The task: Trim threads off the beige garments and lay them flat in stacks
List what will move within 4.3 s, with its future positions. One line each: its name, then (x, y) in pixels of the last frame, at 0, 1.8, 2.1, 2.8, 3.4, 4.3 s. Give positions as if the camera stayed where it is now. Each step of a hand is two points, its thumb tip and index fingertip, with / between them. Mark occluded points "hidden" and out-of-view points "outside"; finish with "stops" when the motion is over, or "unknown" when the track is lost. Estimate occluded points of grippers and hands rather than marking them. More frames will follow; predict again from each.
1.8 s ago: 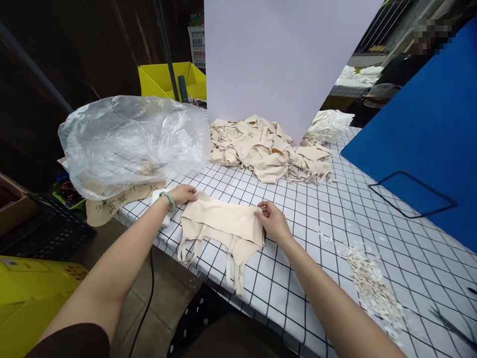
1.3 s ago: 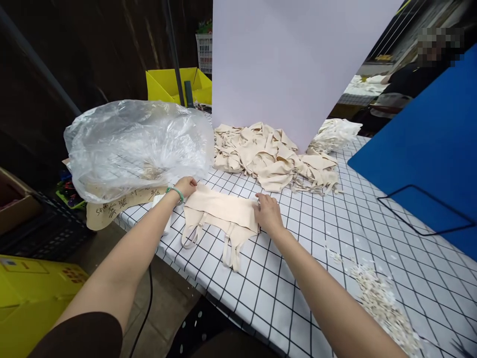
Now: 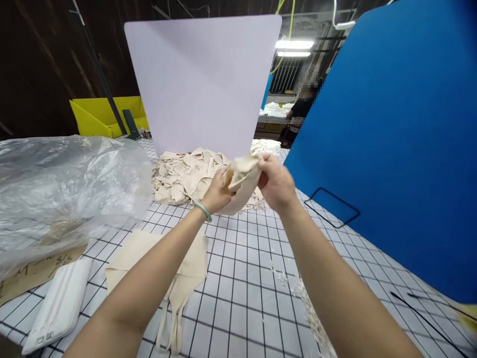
beige strappy garment: (241, 183) (216, 300) (207, 320) (243, 327) (269, 332) (256, 325)
left hand: (233, 194)/(233, 173) (234, 258)/(242, 267) (226, 270)/(238, 279) unknown
right hand: (259, 162)/(252, 164) outside (308, 328)/(302, 289) (270, 306)/(265, 272) (326, 334)/(309, 318) (325, 354)/outside

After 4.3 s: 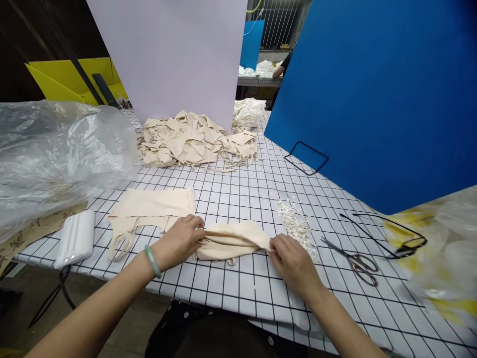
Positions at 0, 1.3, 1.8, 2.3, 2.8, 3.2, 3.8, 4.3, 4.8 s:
beige strappy garment: (231, 240) (224, 258) (240, 225) (228, 213) (238, 223) (241, 219) (251, 211) (234, 208) (243, 247)
left hand: (203, 241)/(204, 244) (247, 228)/(258, 229) (206, 204)/(214, 200) (265, 232)/(265, 221) (220, 198)/(213, 191) (219, 195)/(215, 191) (250, 197)/(242, 185) (236, 177)/(230, 183) (216, 232)/(213, 237)
right hand: (276, 246)/(272, 251) (245, 286)/(238, 288) (269, 234)/(269, 225) (261, 216)/(262, 222) (266, 227)/(265, 229) (277, 220)/(276, 221) (255, 175)/(256, 184) (289, 174)/(279, 175) (285, 240)/(284, 241)

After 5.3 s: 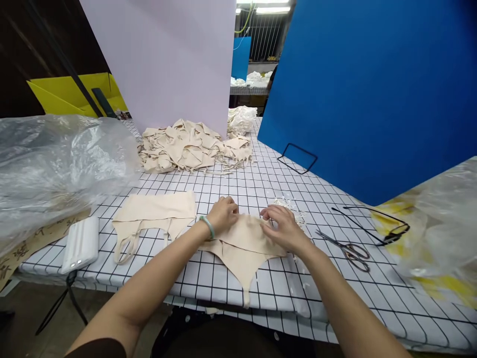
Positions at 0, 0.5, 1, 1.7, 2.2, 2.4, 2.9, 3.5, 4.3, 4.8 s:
beige strappy garment: (243, 244) (226, 263) (237, 232) (240, 234) (243, 233) (242, 241) (240, 240) (233, 235) (239, 235) (244, 233)
left hand: (235, 217)/(234, 215) (188, 236)/(182, 233) (208, 233)/(206, 219) (196, 232)/(204, 223) (195, 294)/(198, 291) (196, 310)/(194, 312) (213, 272)/(218, 276) (213, 270)/(216, 278) (223, 251)/(222, 256) (219, 239)/(222, 243)
right hand: (265, 225)/(266, 225) (271, 261)/(278, 268) (276, 240)/(274, 230) (286, 248)/(278, 243) (250, 270)/(234, 254) (211, 278)/(202, 278) (211, 273)/(206, 271) (237, 213)/(234, 220) (225, 256)/(225, 274) (227, 247)/(221, 250)

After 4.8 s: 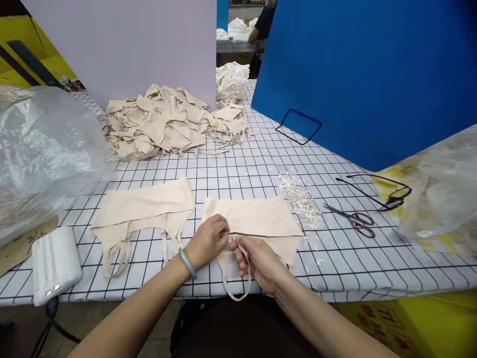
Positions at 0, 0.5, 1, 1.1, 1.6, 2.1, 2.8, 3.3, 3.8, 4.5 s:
beige strappy garment: (253, 222) (252, 220) (252, 220) (252, 220) (255, 226) (257, 228) (258, 233) (252, 226) (252, 224) (249, 219)
left hand: (225, 232)/(230, 236) (227, 230)/(226, 236) (226, 231)/(228, 237) (225, 231)/(228, 237) (234, 229)/(235, 209) (245, 233)/(251, 220) (299, 280)/(302, 282) (297, 241)/(294, 235) (279, 241)/(280, 242) (264, 228)/(270, 236)
right hand: (236, 240)/(231, 245) (234, 233)/(231, 237) (233, 234)/(230, 240) (231, 234)/(229, 242) (236, 277)/(230, 270) (287, 313)/(286, 302) (407, 336)/(363, 309) (307, 233)/(294, 240) (290, 250)/(285, 257) (268, 235)/(267, 241)

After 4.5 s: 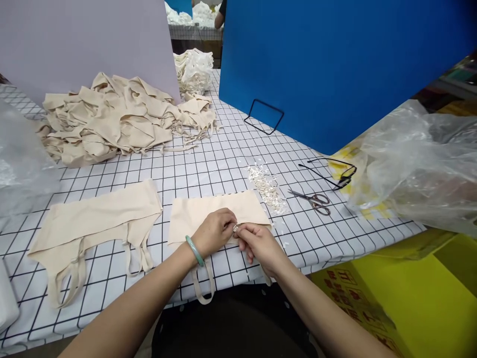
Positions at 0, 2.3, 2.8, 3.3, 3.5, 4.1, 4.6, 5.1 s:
beige strappy garment: (218, 217) (194, 215) (73, 247) (121, 227) (123, 220) (122, 219) (106, 228) (96, 226)
left hand: (233, 224)/(238, 231) (50, 259)/(53, 250) outside (52, 228)/(53, 225) (53, 225)/(57, 216) (98, 218)/(98, 200) (143, 223)/(139, 202) (144, 219)/(138, 198)

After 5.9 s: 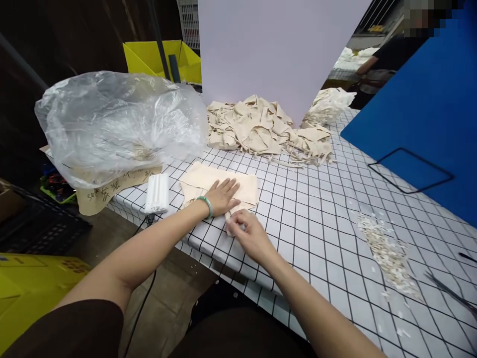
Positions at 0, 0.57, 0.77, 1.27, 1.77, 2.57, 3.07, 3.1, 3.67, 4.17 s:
beige strappy garment: (219, 190) (221, 180) stops
beige strappy garment: hidden hidden hidden hidden hidden (234, 132) (239, 123) (242, 123) (284, 190) (300, 186)
right hand: (228, 223)/(231, 233) (357, 357)/(350, 351) (373, 295)/(375, 295) outside (431, 256)/(404, 257) (239, 135)/(241, 128) (244, 117)/(250, 111) (247, 122)/(254, 114) (307, 200)/(311, 203) (309, 195)/(316, 179)

